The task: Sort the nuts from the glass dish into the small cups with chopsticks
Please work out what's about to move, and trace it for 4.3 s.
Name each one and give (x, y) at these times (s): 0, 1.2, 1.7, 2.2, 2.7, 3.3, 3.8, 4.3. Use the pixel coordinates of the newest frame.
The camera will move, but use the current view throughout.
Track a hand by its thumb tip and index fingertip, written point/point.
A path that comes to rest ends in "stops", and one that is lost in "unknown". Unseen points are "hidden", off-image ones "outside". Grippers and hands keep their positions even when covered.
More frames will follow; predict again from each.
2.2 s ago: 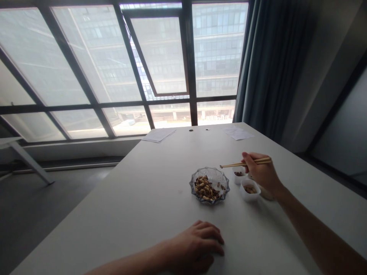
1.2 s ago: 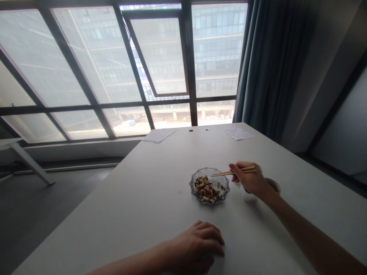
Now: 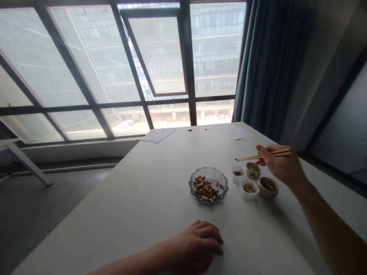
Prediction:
pair of wooden chopsticks: (263, 156) (222, 179) (234, 168) (270, 166) (243, 167) (228, 173) (268, 167) (255, 164)
light brown nut: hidden hidden (211, 166) (245, 180) hidden hidden hidden hidden
right hand: (254, 146)/(258, 157) (217, 178)/(218, 184) (228, 167)/(228, 174) (256, 161)/(259, 167) (235, 161)/(236, 170) (225, 163)/(224, 172) (252, 157)/(259, 169) (244, 156)/(246, 167)

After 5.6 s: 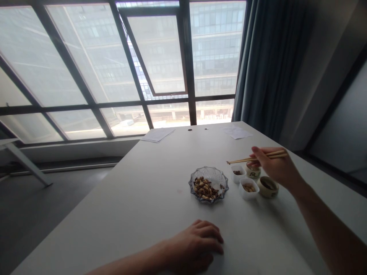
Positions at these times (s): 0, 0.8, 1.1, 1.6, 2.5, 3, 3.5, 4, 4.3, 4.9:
pair of wooden chopsticks: (257, 158) (246, 166) (237, 177) (231, 176) (262, 158) (238, 176) (233, 179) (231, 180) (231, 177) (224, 179)
right hand: (247, 148)/(249, 158) (236, 159)/(240, 168) (225, 168)/(234, 181) (223, 173)/(229, 182) (250, 149)/(254, 158) (226, 172)/(234, 182) (221, 175)/(230, 186) (221, 173)/(230, 186) (221, 172)/(231, 184) (216, 178)/(219, 185)

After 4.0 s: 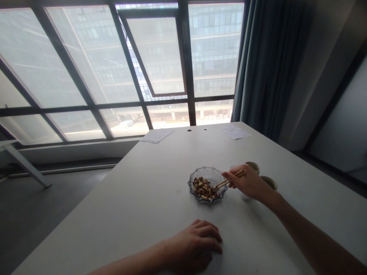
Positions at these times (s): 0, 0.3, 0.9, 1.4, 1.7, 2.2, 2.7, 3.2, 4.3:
pair of wooden chopsticks: (230, 180) (230, 177) (223, 179) (236, 169) (268, 163) (259, 161) (221, 178) (236, 168) (248, 163)
light brown nut: hidden hidden hidden (216, 171) (243, 172) hidden hidden hidden hidden
left hand: (210, 260)/(223, 257) (210, 260)/(223, 257) (210, 261)/(223, 257) (210, 261)/(223, 256) (210, 261)/(223, 257) (210, 261)/(223, 257) (211, 261)/(223, 257) (217, 263)/(223, 258) (212, 262)/(222, 258)
right hand: (220, 173)/(229, 186) (220, 172)/(230, 184) (215, 178)/(218, 185) (228, 163)/(232, 175) (252, 156)/(256, 165) (247, 154)/(251, 165) (213, 177)/(215, 183) (228, 162)/(231, 172) (238, 158)/(242, 167)

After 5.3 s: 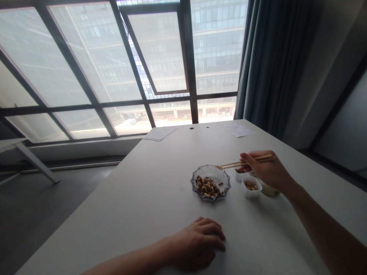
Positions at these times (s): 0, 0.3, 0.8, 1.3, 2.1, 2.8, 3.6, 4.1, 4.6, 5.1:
pair of wooden chopsticks: (247, 162) (276, 160) (271, 162) (231, 172) (260, 159) (275, 163) (229, 175) (227, 178) (269, 159) (270, 166)
light brown nut: (220, 167) (247, 172) hidden hidden hidden hidden hidden hidden hidden hidden
right hand: (239, 155)/(240, 164) (261, 149)/(267, 159) (257, 152)/(262, 162) (222, 168)/(226, 176) (248, 150)/(251, 159) (258, 155)/(266, 164) (221, 170)/(227, 180) (218, 173)/(225, 182) (254, 151)/(258, 161) (254, 157)/(261, 167)

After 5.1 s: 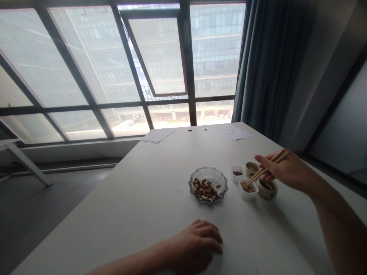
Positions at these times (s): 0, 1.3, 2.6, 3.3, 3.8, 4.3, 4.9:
pair of wooden chopsticks: (266, 169) (233, 170) (223, 177) (221, 180) (224, 176) (271, 168) (242, 167)
right hand: (250, 159)/(257, 170) (227, 163)/(230, 172) (216, 171)/(219, 181) (213, 174)/(218, 184) (219, 168)/(223, 181) (257, 160)/(261, 168) (233, 160)/(235, 169)

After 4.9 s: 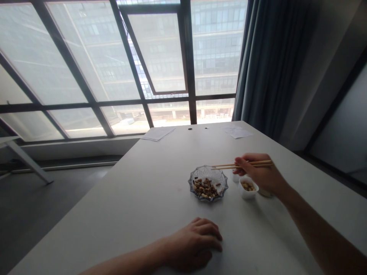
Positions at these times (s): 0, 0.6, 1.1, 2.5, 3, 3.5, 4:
pair of wooden chopsticks: (242, 165) (219, 179) (222, 178) (240, 179) (301, 210) (264, 201) (239, 199)
left hand: (210, 258)/(223, 255) (211, 259)/(223, 255) (210, 258)/(223, 255) (210, 258)/(225, 254) (213, 274)/(234, 253) outside/(233, 256) outside/(232, 258)
right hand: (233, 159)/(235, 168) (212, 176)/(215, 185) (217, 174)/(218, 182) (239, 171)/(234, 176) (295, 198)/(288, 201) (262, 194)/(254, 197) (237, 190)/(231, 199)

